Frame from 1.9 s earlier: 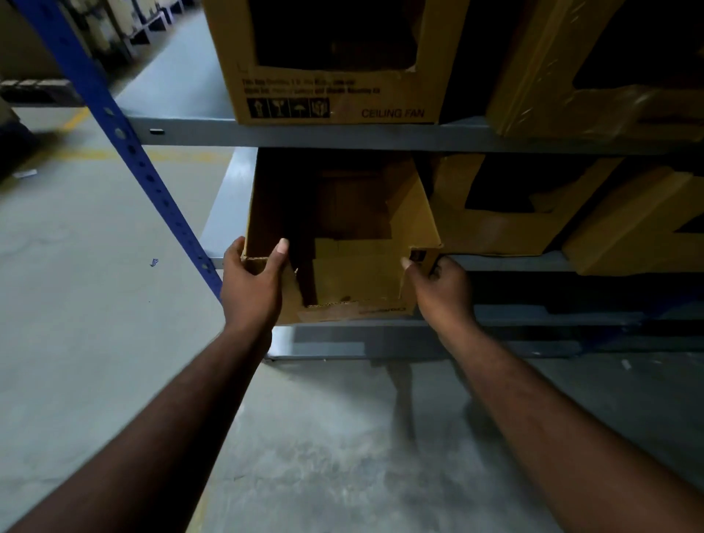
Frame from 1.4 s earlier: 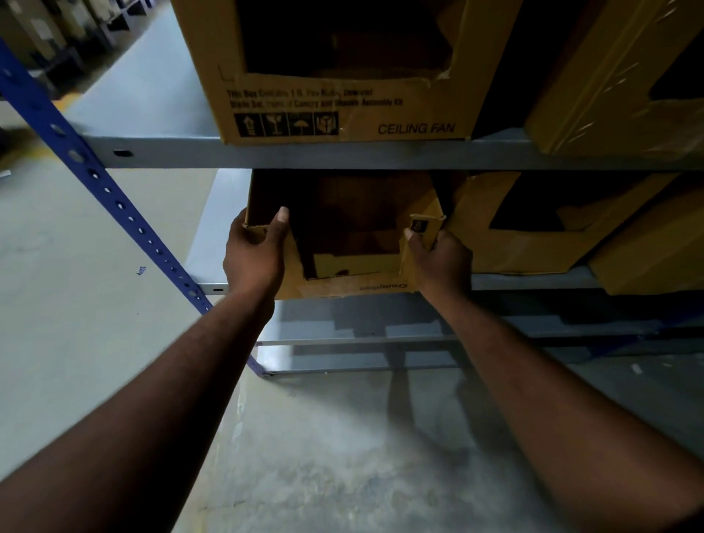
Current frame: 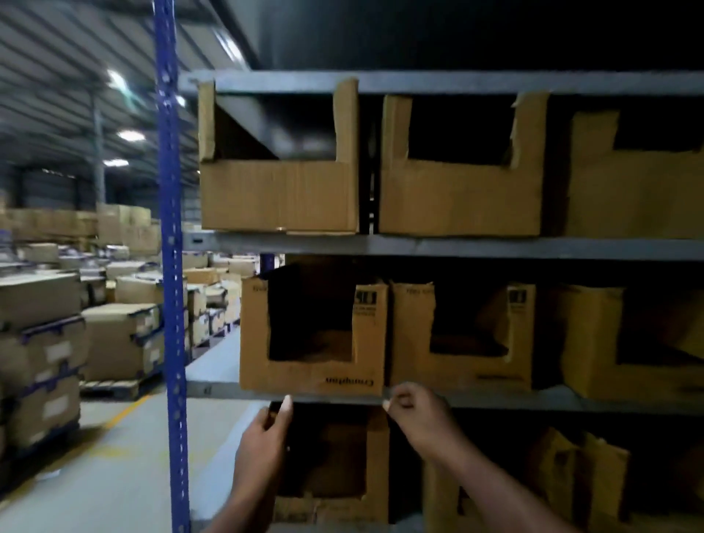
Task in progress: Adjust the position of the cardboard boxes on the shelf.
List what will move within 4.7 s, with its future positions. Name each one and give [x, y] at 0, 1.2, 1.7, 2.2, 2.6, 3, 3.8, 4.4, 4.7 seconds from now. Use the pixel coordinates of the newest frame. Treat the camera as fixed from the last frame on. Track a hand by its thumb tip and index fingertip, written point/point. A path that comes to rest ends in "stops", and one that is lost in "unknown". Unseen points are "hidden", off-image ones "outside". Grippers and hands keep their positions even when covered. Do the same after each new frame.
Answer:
plain cardboard bin with wide cut-out: [279, 176] [282, 180] [300, 181] [301, 183] [301, 184] [302, 184] [282, 183] stops
plain cardboard bin with stapled edge: [462, 178] [462, 178] [462, 178] [462, 178] [462, 178] [462, 178] [462, 178] [479, 179] [476, 180]
left hand: [290, 395]/[282, 406] [209, 190]/[190, 185] [251, 202]/[219, 199] [246, 214]/[217, 202] [244, 217]/[221, 219] [244, 219]/[220, 218] [387, 208]/[377, 192] [436, 210]/[408, 190] [429, 216]/[404, 196]
right hand: [385, 400]/[388, 393] [340, 187]/[363, 186] [362, 196]/[364, 204] [359, 207]/[373, 208] [356, 220]/[367, 220] [359, 221]/[370, 216] [455, 196]/[459, 187] [531, 197]/[547, 195] [518, 210]/[550, 197]

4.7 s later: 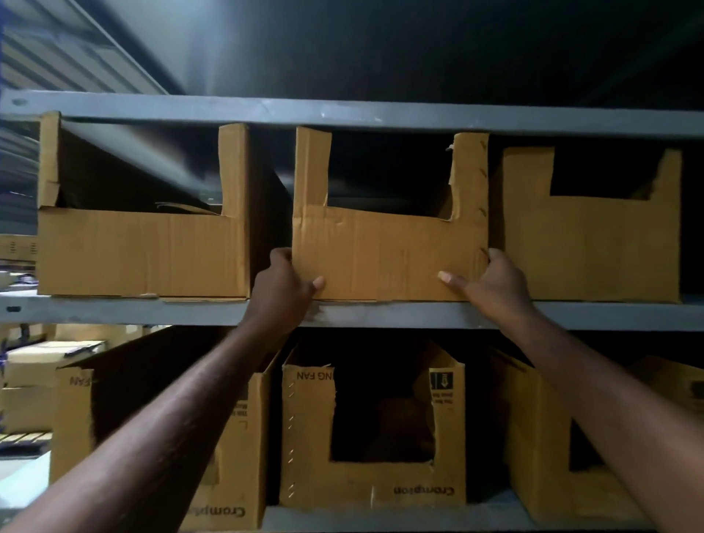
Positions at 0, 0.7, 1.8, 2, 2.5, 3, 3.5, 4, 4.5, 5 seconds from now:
plain cardboard bin with stapled edge: [391, 229] [374, 229] [373, 228] [369, 229] [350, 233] stops
plain cardboard bin with narrow cut-out: [588, 225] [588, 225] [588, 225] [588, 225] [588, 225] [583, 227] [617, 224] [619, 227] [624, 227] [639, 226]
left hand: [321, 278]/[294, 250] [306, 291]/[270, 238] [356, 300]/[328, 243] [358, 306]/[335, 256] [527, 309]/[527, 270] [538, 273]/[502, 277] [580, 286]/[538, 265] [581, 287]/[540, 257] [582, 287]/[545, 260] [577, 292]/[525, 263]
right hand: [439, 269]/[481, 250] [424, 276]/[463, 254] [365, 252]/[378, 210] [383, 275]/[395, 223] [555, 316]/[544, 282] [649, 262]/[664, 255] [677, 250]/[687, 255] [676, 257]/[690, 256] [677, 260]/outside [654, 249]/[700, 211]

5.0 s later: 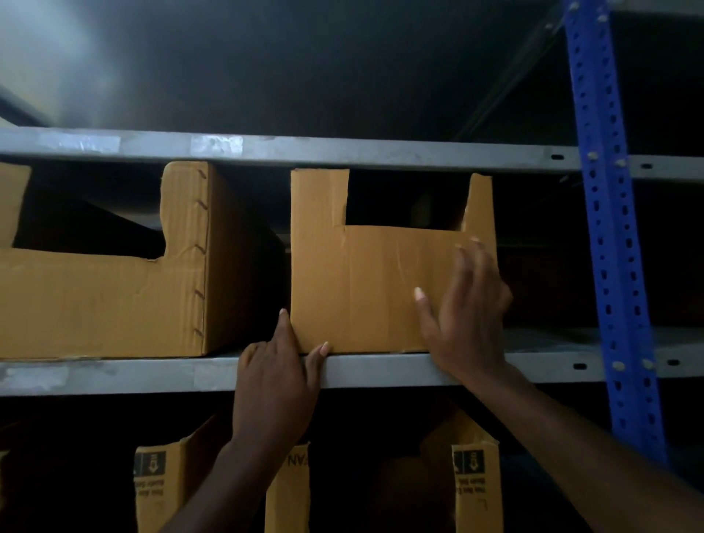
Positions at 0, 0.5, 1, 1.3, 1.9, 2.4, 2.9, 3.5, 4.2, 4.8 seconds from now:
Crompton cardboard bin with cut-out front: [383, 479] [383, 479] [383, 479] [383, 522] [419, 507] [411, 499] [407, 492] [401, 484] [419, 481] [459, 478]
left hand: [322, 342]/[281, 307] [322, 345]/[284, 311] [324, 413]/[281, 361] outside/[258, 496] outside/[315, 507] outside/[311, 504] outside/[309, 511] outside outside outside
right hand: [419, 289]/[462, 246] [365, 285]/[390, 234] [407, 394]/[420, 347] outside/[500, 468] outside/[526, 500] outside/[503, 518] outside/[494, 522] outside outside outside

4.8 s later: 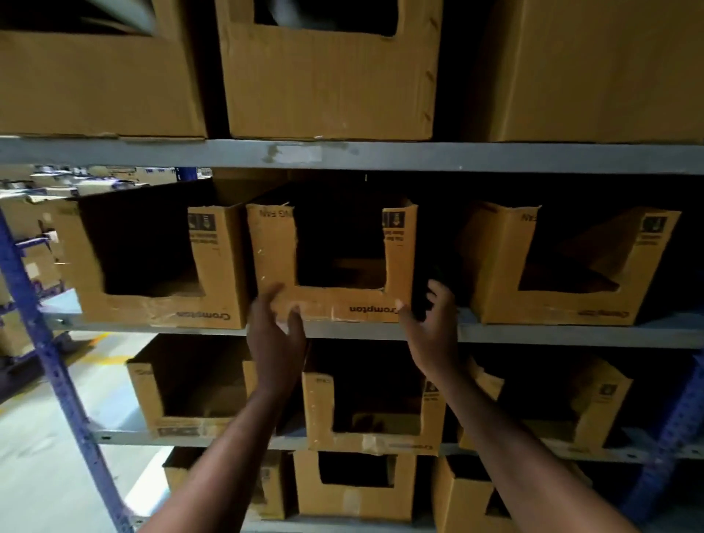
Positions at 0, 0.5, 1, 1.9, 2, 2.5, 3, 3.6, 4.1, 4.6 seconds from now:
Crompton cardboard bin marked NG FAN: [333, 262] [357, 262] [378, 261] [378, 262] [379, 262] [378, 261] [378, 262] [370, 261] stops
Crompton cardboard bin marked FAN: [152, 258] [152, 258] [152, 258] [152, 258] [152, 258] [152, 258] [152, 258] [181, 259] [227, 258] [223, 257]
left hand: [294, 310]/[277, 286] [318, 279]/[280, 271] [339, 290]/[300, 273] [329, 306]/[304, 283] [331, 309]/[305, 286] [328, 312]/[302, 285] [323, 322]/[294, 289] [103, 275]/[71, 256] [126, 282]/[106, 268] [138, 279]/[116, 264]
right hand: [402, 300]/[429, 282] [397, 282]/[416, 284] [417, 281]/[439, 283] [414, 282]/[442, 283] [410, 285]/[449, 281] [409, 302]/[442, 292] [412, 301]/[451, 290] [206, 295]/[249, 265] [231, 299]/[258, 288] [238, 304]/[260, 297]

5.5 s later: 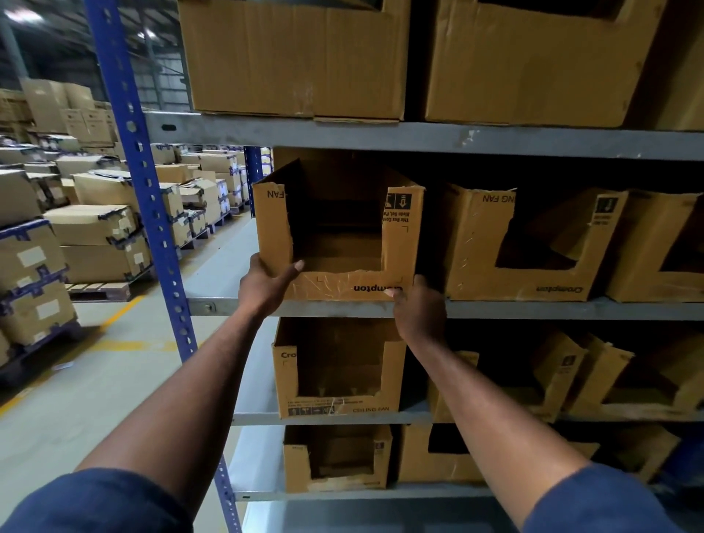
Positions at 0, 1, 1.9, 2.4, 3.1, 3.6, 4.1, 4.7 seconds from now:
cardboard bin marked CEILING FAN: [339, 368] [339, 368] [332, 368] [334, 362] [335, 358] [334, 351] [329, 346] [320, 356]
left hand: [300, 260]/[268, 255] [289, 338]/[266, 323] [293, 368]/[266, 335] [296, 387]/[277, 383] [294, 399]/[280, 396] [290, 409]/[276, 408] [287, 421]/[274, 408] [433, 451]/[405, 421]
right hand: [397, 291]/[408, 288] [391, 345]/[408, 320] [384, 361]/[392, 337] [369, 387]/[384, 388] [371, 407]/[385, 403] [372, 405]/[386, 398] [375, 406]/[387, 396] [471, 441]/[467, 432]

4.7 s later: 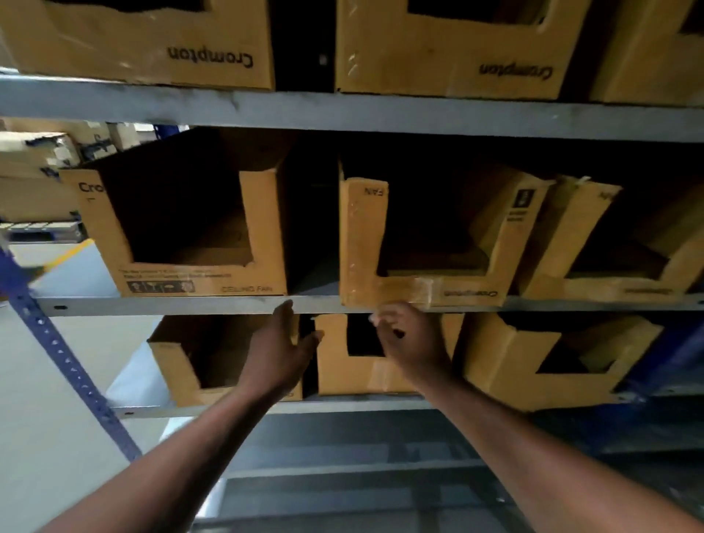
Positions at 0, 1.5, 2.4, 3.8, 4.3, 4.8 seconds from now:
Crompton cardboard bin with taped front: [435, 233] [417, 232] [404, 229] stops
Crompton cardboard bin with bent corner: [616, 238] [616, 238] [616, 238] [603, 232] [597, 233] [597, 233]
left hand: [320, 331]/[291, 297] [379, 256]/[334, 248] [447, 314]/[408, 301] [552, 263]/[528, 260] [548, 265]/[524, 265] [557, 332]/[526, 287]
right hand: [378, 319]/[375, 310] [471, 261]/[480, 266] [512, 328]/[512, 304] [642, 270]/[653, 271] [638, 293]/[648, 287] [652, 311]/[679, 303]

